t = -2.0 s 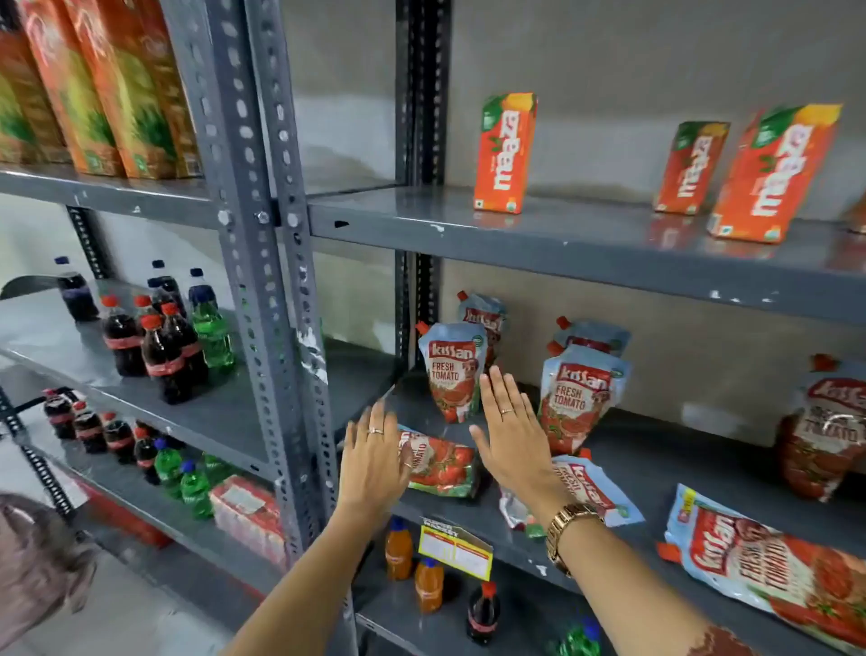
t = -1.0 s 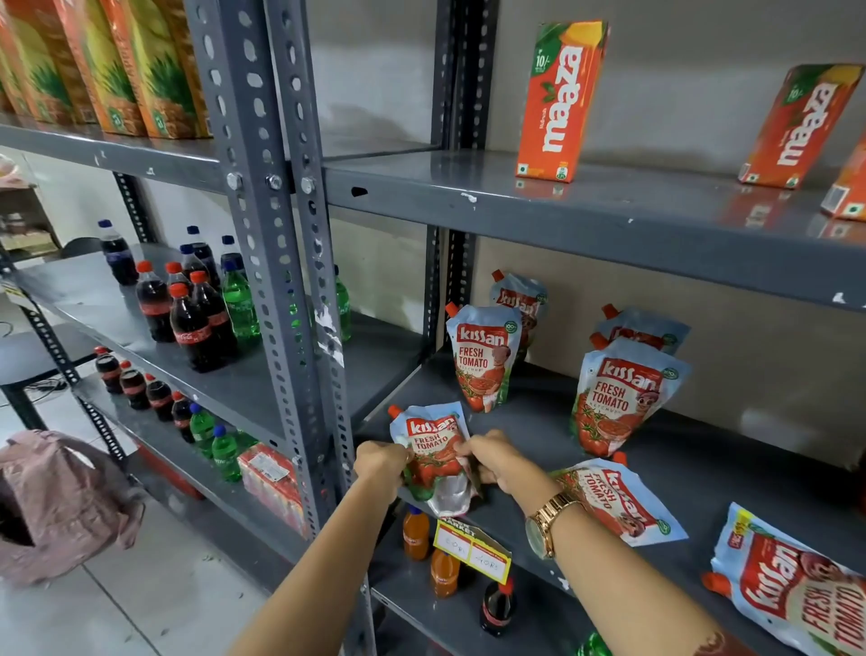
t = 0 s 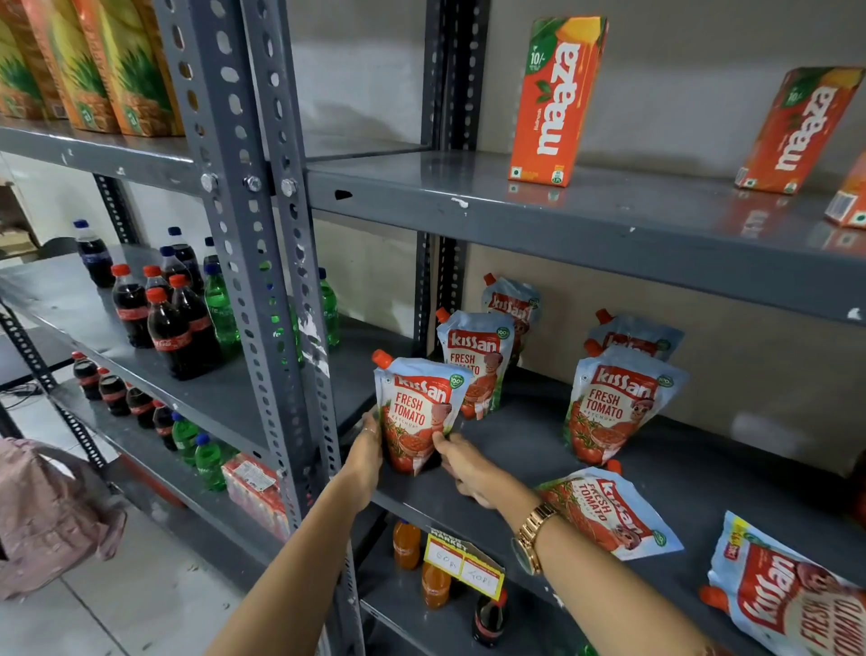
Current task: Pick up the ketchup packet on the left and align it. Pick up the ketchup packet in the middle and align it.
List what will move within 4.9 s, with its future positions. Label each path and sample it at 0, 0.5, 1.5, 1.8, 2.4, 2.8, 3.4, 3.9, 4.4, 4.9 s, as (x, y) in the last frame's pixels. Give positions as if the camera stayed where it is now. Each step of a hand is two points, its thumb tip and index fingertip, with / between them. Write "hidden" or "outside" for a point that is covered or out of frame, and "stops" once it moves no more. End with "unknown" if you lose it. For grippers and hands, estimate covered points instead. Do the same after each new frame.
small Kissan ketchup pouch: (415, 411) (431, 423) stops
small Kissan ketchup pouch: (609, 511) (609, 511) (594, 540) (626, 507) (624, 499) stops
large Kissan ketchup pouch: (796, 595) (796, 595) (796, 595) (796, 595) (796, 595) (796, 595) (832, 652) (838, 642) outside outside
left hand: (378, 413)/(395, 426) (389, 431)/(402, 437) (584, 545)/(566, 537) (601, 554)/(594, 528) (580, 543)/(550, 511) (695, 623)/(697, 627) outside/(832, 642) (814, 633)/(825, 605) (808, 557)/(818, 537) outside
right hand: (429, 429)/(432, 435) (454, 444)/(454, 448) (603, 532)/(608, 542) (622, 530)/(632, 522) (706, 567)/(697, 532) outside outside outside outside outside

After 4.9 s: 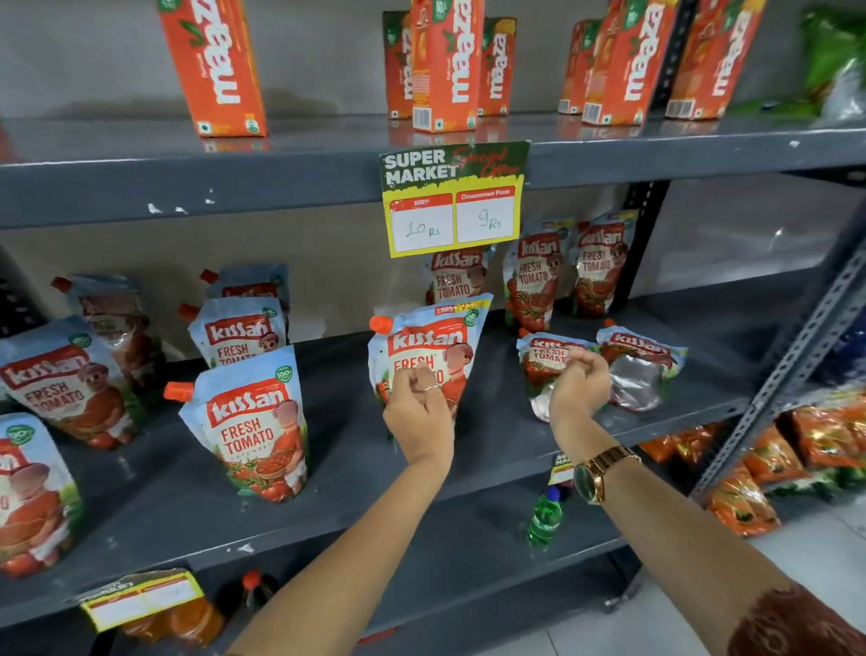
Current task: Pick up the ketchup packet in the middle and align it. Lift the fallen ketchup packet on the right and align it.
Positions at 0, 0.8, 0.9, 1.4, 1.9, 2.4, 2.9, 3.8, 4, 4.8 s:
large Kissan ketchup pouch: (548, 369) (562, 376) (562, 377) (557, 392) (550, 354) (546, 350) (555, 349) stops
left hand: (421, 365)/(429, 378) (552, 371)/(528, 386) (552, 369)/(525, 385) (567, 404)/(554, 407) (558, 406)/(535, 362) (543, 371)/(521, 342) (520, 356)/(508, 355) (629, 349)/(620, 363) (649, 363)/(635, 375) (605, 343)/(604, 342)
right hand: (577, 370)/(568, 354) (583, 377)/(583, 393) (580, 378)/(579, 392) (576, 388)/(569, 396) (574, 382)/(564, 354) (567, 371)/(556, 335) (661, 346)/(661, 335) (648, 363)/(648, 361) (655, 354)/(649, 360) (681, 321)/(667, 330)

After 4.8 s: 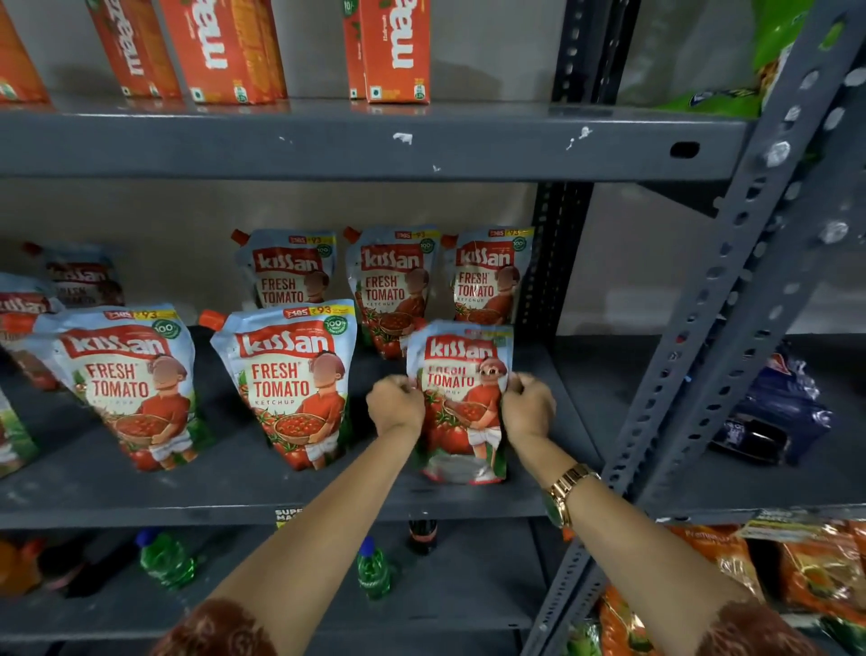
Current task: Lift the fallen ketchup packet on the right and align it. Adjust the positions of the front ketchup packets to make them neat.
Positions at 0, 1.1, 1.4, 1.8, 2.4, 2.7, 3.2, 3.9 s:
large Kissan ketchup pouch: (288, 383) (288, 383) (288, 383) (288, 383) (288, 383) (298, 385) (359, 391) (383, 394)
large Kissan ketchup pouch: (461, 399) (470, 374) (496, 384) stops
left hand: (404, 384)/(414, 383) (426, 389)/(433, 394) (456, 405)/(451, 411) (371, 424)/(391, 426) (250, 429)/(243, 417) (272, 417)/(284, 416) (324, 420)/(327, 417) (144, 435)/(157, 426)
right hand: (518, 374)/(502, 381) (500, 402)/(483, 394) (531, 414)/(502, 422) (517, 444)/(511, 438) (349, 430)/(362, 416) (337, 419)/(334, 413) (395, 428)/(392, 425) (285, 465)/(266, 474)

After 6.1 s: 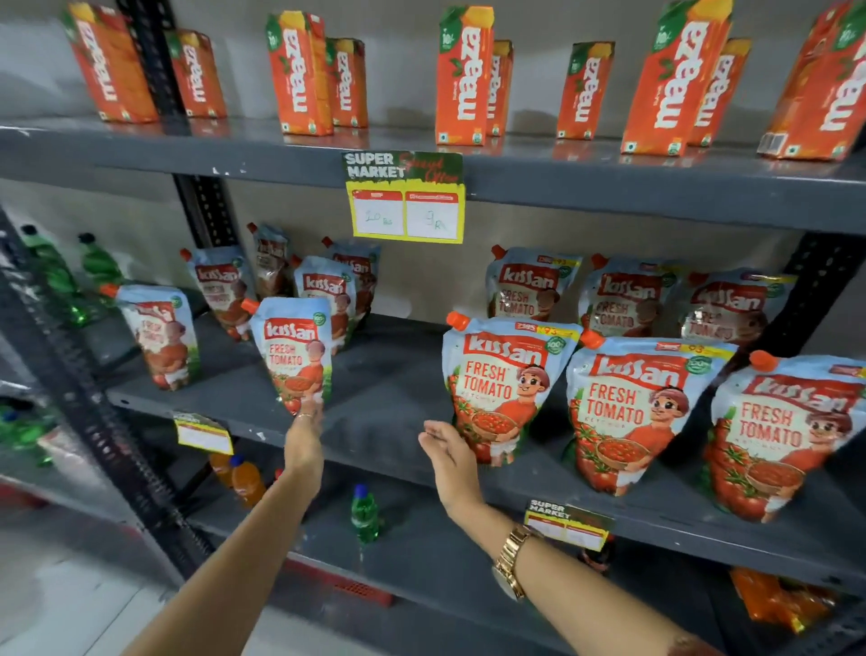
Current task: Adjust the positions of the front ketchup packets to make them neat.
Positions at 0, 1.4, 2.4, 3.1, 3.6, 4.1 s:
small Kissan ketchup pouch: (294, 352) (262, 350) (263, 351) (263, 351) (263, 351) (271, 353)
left hand: (317, 412)/(323, 410) (231, 361)/(243, 363) (153, 353)/(165, 355) (152, 359)/(160, 360) (205, 371)/(225, 376) (239, 365)/(260, 371)
right hand: (420, 438)/(419, 427) (278, 382)/(292, 372) (148, 388)/(197, 360) (149, 396)/(183, 369) (275, 387)/(284, 387) (277, 392)/(298, 384)

